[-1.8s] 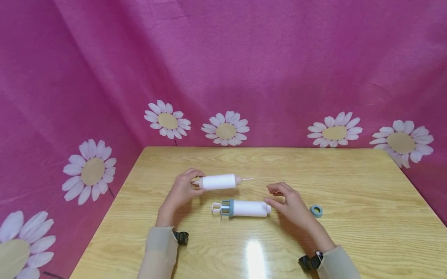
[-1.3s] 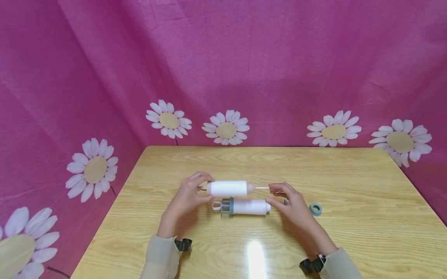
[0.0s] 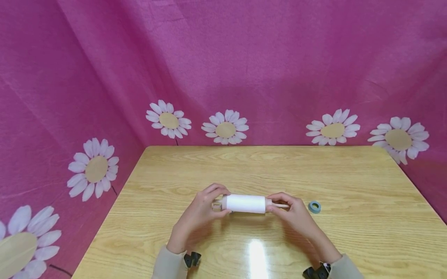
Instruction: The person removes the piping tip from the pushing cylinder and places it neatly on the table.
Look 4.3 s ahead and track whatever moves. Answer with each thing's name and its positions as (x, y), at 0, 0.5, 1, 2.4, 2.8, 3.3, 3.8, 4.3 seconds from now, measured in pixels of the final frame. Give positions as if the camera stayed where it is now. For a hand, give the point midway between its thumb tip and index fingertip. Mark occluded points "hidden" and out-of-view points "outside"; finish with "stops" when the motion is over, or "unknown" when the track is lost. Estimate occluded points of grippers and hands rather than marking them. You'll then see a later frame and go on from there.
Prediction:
right hand: (267, 200) (269, 201) (270, 203) (272, 205) (272, 206) (277, 199) (272, 206) (273, 204)

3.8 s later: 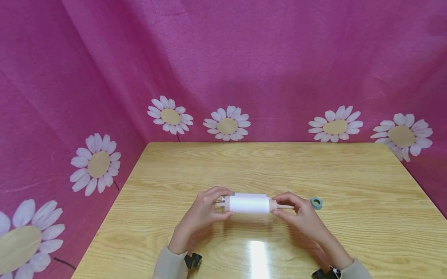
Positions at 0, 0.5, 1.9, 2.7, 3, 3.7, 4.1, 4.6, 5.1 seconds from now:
white piping cylinder with pink plunger: (247, 204) (246, 203) (246, 204) (245, 204) (245, 204) (244, 205) (244, 206) (243, 207) (247, 213)

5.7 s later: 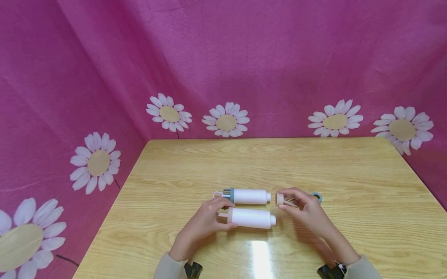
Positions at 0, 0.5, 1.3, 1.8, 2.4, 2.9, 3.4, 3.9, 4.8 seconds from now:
white piping cylinder with pink plunger: (249, 218) (249, 221) (248, 222) (248, 224) (250, 227) stops
long thin pink piping tip: (290, 203) (290, 204) (289, 206) (288, 206) (288, 207) (288, 204) (282, 207) (279, 212) (274, 210)
pink screw-on ring collar: (280, 199) (280, 200) (278, 202) (278, 203) (278, 203) (278, 201) (271, 204) (268, 209) (264, 207)
left hand: (238, 214) (239, 216) (237, 218) (238, 219) (238, 212) (241, 202) (258, 206) (268, 206) (264, 205)
right hand: (279, 196) (280, 197) (278, 199) (277, 199) (277, 200) (277, 198) (271, 201) (269, 206) (276, 207)

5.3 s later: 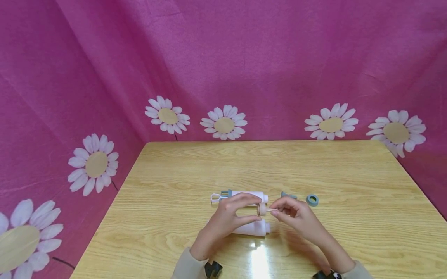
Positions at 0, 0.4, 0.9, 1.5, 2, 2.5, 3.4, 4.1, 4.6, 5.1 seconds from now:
long thin pink piping tip: (271, 210) (266, 212) (264, 212) (256, 210) (257, 211) (259, 211) (268, 214) (276, 214) (284, 216) (291, 217)
pink screw-on ring collar: (263, 209) (263, 211) (262, 211) (265, 211) (266, 212) (272, 211) (289, 212) (302, 213) (311, 214) (321, 215)
left hand: (262, 207) (263, 209) (261, 209) (258, 208) (258, 209) (258, 209) (267, 211) (275, 213) (284, 214) (291, 215)
right hand: (273, 207) (270, 208) (267, 206) (266, 207) (267, 208) (273, 208) (290, 209) (303, 209) (312, 210) (320, 211)

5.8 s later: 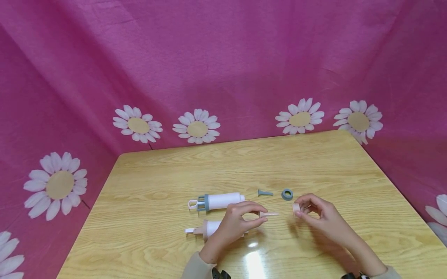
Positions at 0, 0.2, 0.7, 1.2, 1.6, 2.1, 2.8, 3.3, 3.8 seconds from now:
long thin pink piping tip: (268, 215) (268, 214) (268, 213) (268, 214) (271, 215) (274, 219) (273, 221) stops
pink screw-on ring collar: (296, 208) (295, 209) (294, 213) (293, 215) (294, 217) stops
right hand: (295, 205) (294, 205) (291, 211) (291, 214) (293, 216) stops

